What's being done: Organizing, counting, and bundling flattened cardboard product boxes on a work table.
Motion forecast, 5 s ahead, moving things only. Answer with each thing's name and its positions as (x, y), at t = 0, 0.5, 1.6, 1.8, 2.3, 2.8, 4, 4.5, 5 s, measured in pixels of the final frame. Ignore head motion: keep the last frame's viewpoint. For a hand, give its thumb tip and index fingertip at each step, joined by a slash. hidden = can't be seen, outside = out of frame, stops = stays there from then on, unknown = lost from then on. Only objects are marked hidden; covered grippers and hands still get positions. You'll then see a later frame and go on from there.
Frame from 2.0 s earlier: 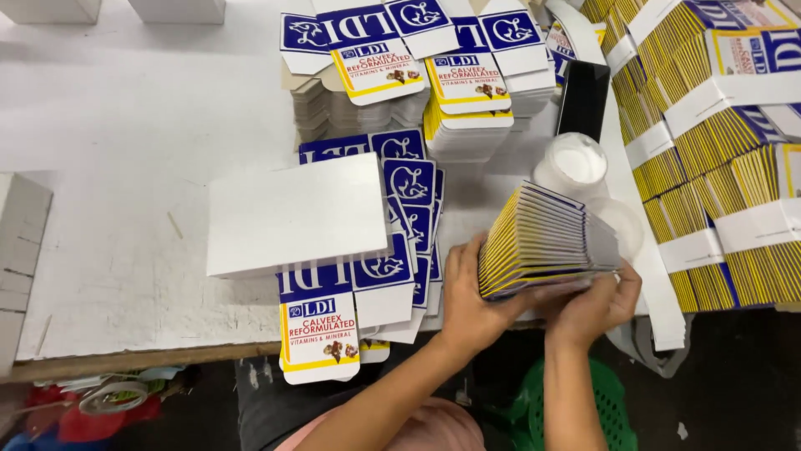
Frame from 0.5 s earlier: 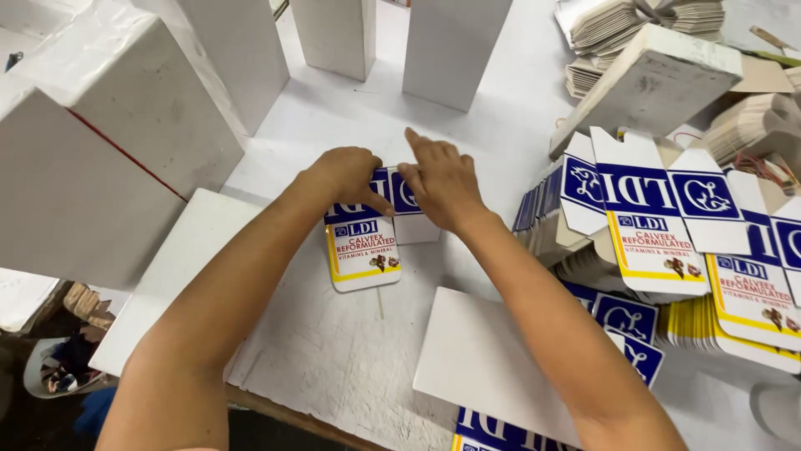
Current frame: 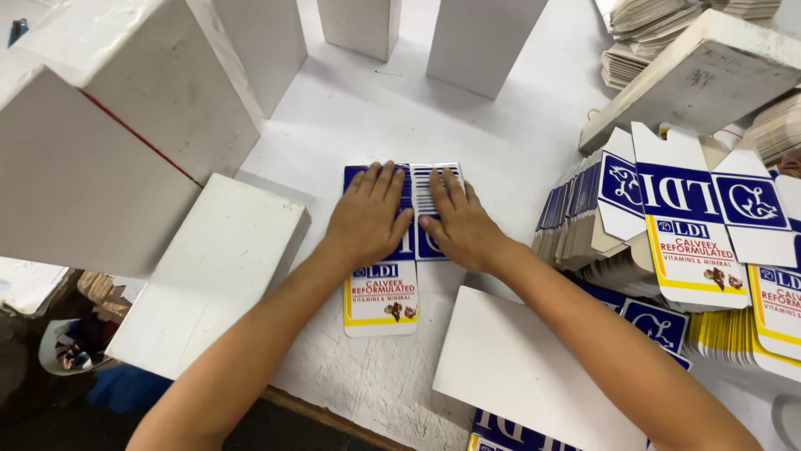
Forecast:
first bunch of folded blue and yellow cartons: (394, 241) (396, 249) (397, 205) (399, 168) (372, 111) (349, 103) (321, 115) (348, 177) (348, 177)
thick scuffed white block: (210, 276) (210, 276) (210, 276) (210, 276) (210, 276) (210, 276) (227, 264) (296, 209) (332, 87)
left hand: (409, 211)/(396, 171) (375, 217)/(331, 189) (381, 176)/(352, 146) (382, 141)/(362, 114) (361, 83)/(349, 62) (334, 89)/(282, 51) (268, 328)/(185, 244) (315, 277)/(248, 197) (359, 132)/(322, 62)
right hand: (423, 221)/(435, 174) (422, 241)/(441, 179) (419, 208)/(458, 148) (417, 176)/(459, 122) (390, 121)/(436, 75) (362, 122)/(409, 80) (349, 131)/(395, 82) (344, 133)/(395, 79) (353, 142)/(400, 82)

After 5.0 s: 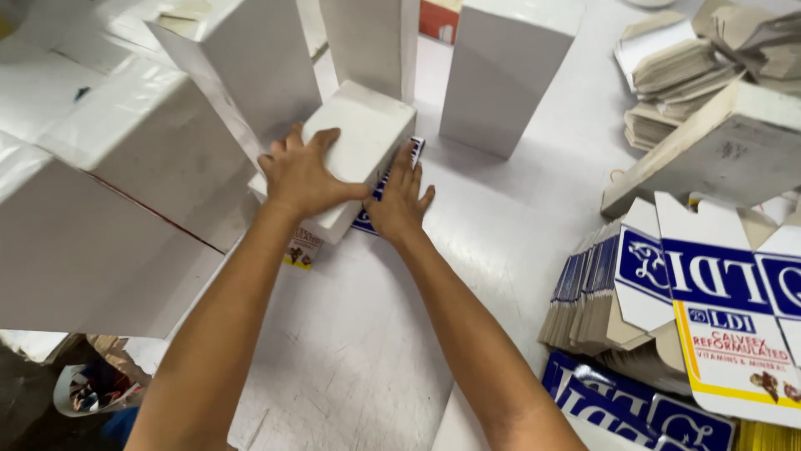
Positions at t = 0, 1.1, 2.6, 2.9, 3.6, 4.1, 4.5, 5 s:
second bunch of folded blue and yellow cartons: (632, 411) (632, 411) outside outside outside outside outside outside
thick scuffed white block: (340, 153) (331, 205) stops
smooth flat white block: (469, 426) outside outside stops
left hand: (364, 198)/(331, 130) outside outside/(624, 436) outside/(619, 419) outside outside outside outside
right hand: (362, 201)/(409, 144) outside outside outside outside outside outside outside

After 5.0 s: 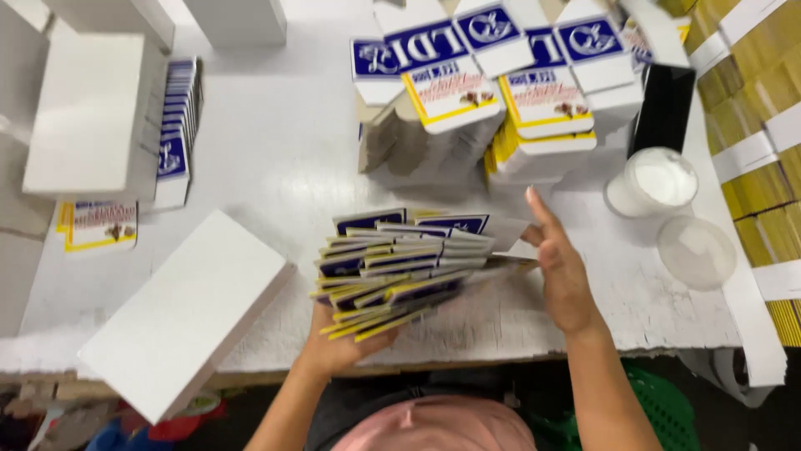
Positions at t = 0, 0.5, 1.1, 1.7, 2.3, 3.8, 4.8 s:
second bunch of folded blue and yellow cartons: (413, 269) (431, 272) (450, 280) (453, 261) (462, 319) (455, 271) (454, 267)
left hand: (401, 326)/(392, 287) (412, 330)/(363, 239) (415, 327)/(400, 254) (439, 336)/(354, 236) (453, 364)/(376, 244) (417, 384)/(383, 249) (468, 337)/(381, 264)
right hand: (553, 253)/(528, 195) (512, 268)/(508, 231) (549, 256)/(520, 234) (567, 268)/(537, 222) (525, 278)/(529, 243) (518, 262)/(514, 245) (511, 242)/(540, 218)

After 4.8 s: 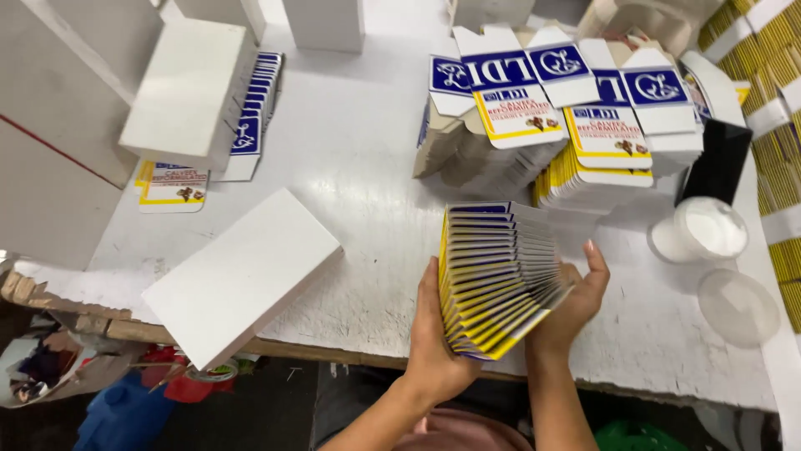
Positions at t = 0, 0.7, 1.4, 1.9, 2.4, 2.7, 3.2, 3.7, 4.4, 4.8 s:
second bunch of folded blue and yellow cartons: (498, 276) (536, 299) (532, 301) (574, 364) (494, 311) (502, 336) (536, 303) (558, 310) (575, 315) (560, 316)
left hand: (503, 343)/(430, 259) (479, 331)/(497, 279) (514, 328)/(494, 280) (551, 371)/(517, 361) (477, 338)/(454, 268) (506, 356)/(451, 262) (427, 297)/(462, 261) (424, 292)/(475, 272) (457, 308)/(497, 285) (536, 417)/(476, 294)
right hand: (556, 263)/(588, 245) (536, 320)/(683, 253) (617, 347)/(681, 263) (533, 293)/(490, 276) (581, 303)/(580, 265) (578, 307)/(580, 282) (599, 263)/(615, 253) (586, 297)/(600, 287) (618, 362)/(630, 351) (642, 287)/(654, 276)

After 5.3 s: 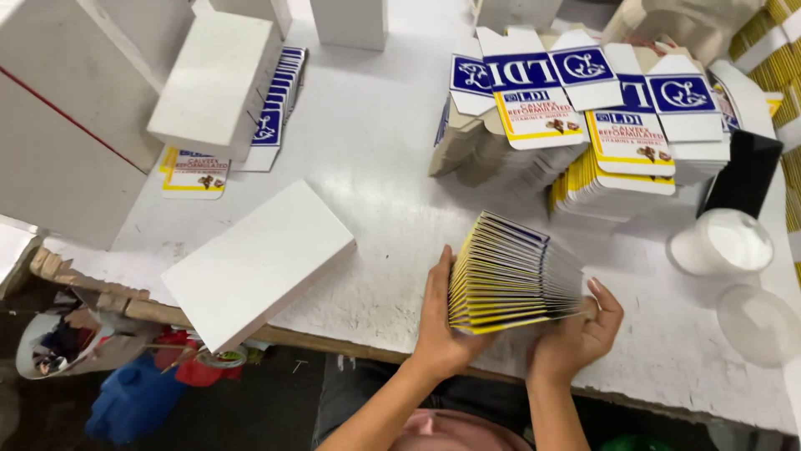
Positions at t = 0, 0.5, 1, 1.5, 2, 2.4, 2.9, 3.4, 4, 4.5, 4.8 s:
second bunch of folded blue and yellow cartons: (513, 276) (449, 273) (455, 297) (460, 317) (473, 286) (487, 279) (479, 218) (297, 128) (325, 184) (239, 186) (230, 202)
thick scuffed white block: (214, 81) (214, 81) (214, 81) (214, 81) (214, 81) (214, 81) (214, 81) (214, 81) (214, 81) (202, 42) (197, 27)
left hand: (501, 318)/(452, 246) (461, 279)/(449, 234) (462, 273)/(448, 227) (463, 306)/(442, 248) (447, 313)/(416, 251) (503, 327)/(467, 265) (423, 243)/(388, 234) (229, 130)/(263, 161) (263, 117)/(220, 54) (237, 90)/(214, 32) (235, 72)/(216, 20)
right hand: (573, 293)/(592, 284) (499, 223)/(513, 192) (479, 270)/(502, 231) (498, 318)/(544, 265) (512, 313)/(569, 225) (499, 320)/(480, 202) (541, 286)/(681, 226) (354, 125)/(419, 66) (356, 140)/(390, 122) (272, 153)/(312, 118) (263, 169)/(303, 125)

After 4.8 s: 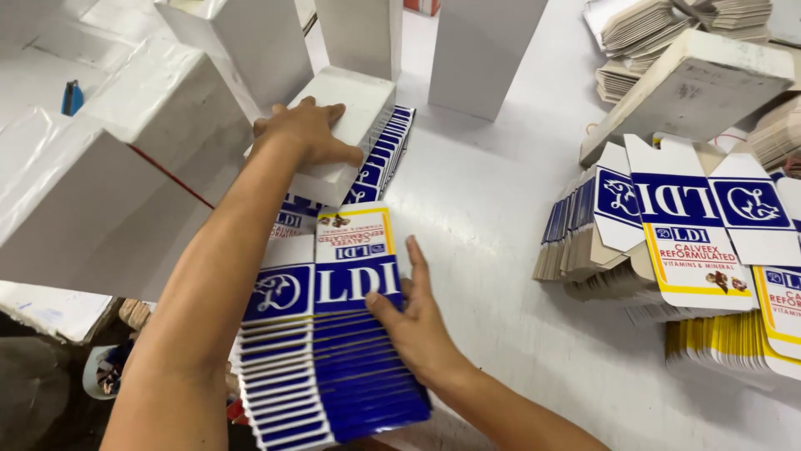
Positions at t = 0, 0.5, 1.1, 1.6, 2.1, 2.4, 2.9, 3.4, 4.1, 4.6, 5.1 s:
second bunch of folded blue and yellow cartons: (332, 326) (337, 218) (335, 212) (328, 221) (330, 215) (323, 216) (333, 233) stops
thick scuffed white block: (332, 128) (332, 133) (330, 125) (324, 127) (324, 127) (324, 127) (335, 126) (334, 143) (345, 203) stops
smooth flat white block: (334, 398) (334, 398) (334, 398) (334, 398) (334, 398) (334, 398) (334, 398) (334, 398) (356, 371) (320, 348) (278, 363)
unfolded LDI carton blanks: (691, 213) (691, 213) (691, 213) (691, 213) (691, 213) (691, 213) (691, 213) (691, 213) (691, 213) (716, 211) (550, 407)
left hand: (353, 167)/(341, 106) (360, 167)/(340, 115) (367, 161)/(335, 107) (351, 143)/(321, 109) (321, 210)/(276, 184) (281, 193)/(266, 174) (364, 172)/(323, 114) (345, 209)/(322, 143) (383, 388)/(370, 270) (304, 399)/(368, 304) (471, 418)/(481, 381)
right hand: (370, 291)/(414, 235) (361, 190)/(410, 166) (372, 165)/(416, 155) (378, 153)/(393, 152) (378, 157)/(399, 154) (355, 195)/(404, 148) (337, 270)/(374, 165) (336, 271)/(376, 166) (592, 374)/(609, 311) (651, 306)/(746, 241) outside

